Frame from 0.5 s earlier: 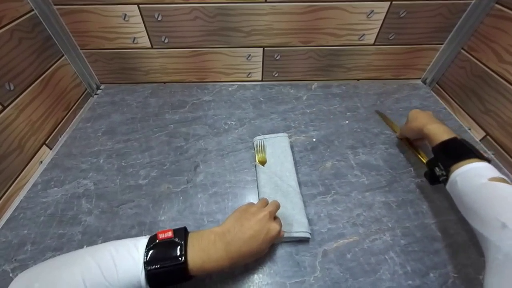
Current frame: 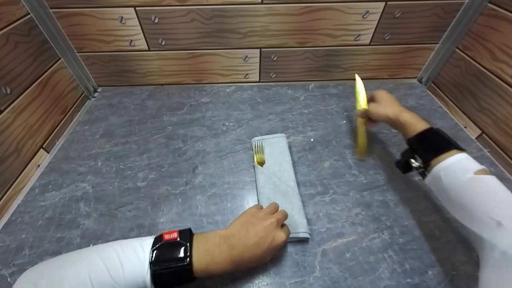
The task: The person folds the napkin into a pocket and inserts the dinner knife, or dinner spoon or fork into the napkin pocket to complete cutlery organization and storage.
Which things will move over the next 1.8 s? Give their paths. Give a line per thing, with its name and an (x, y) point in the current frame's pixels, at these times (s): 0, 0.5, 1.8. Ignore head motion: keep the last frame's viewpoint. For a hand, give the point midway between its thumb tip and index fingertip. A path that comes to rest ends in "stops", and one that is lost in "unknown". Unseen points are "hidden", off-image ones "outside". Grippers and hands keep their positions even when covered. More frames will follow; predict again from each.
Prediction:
gold dinner knife: (362, 116) (285, 133) (287, 162)
left hand: (283, 236) (290, 233) (290, 225)
right hand: (364, 121) (290, 127) (291, 154)

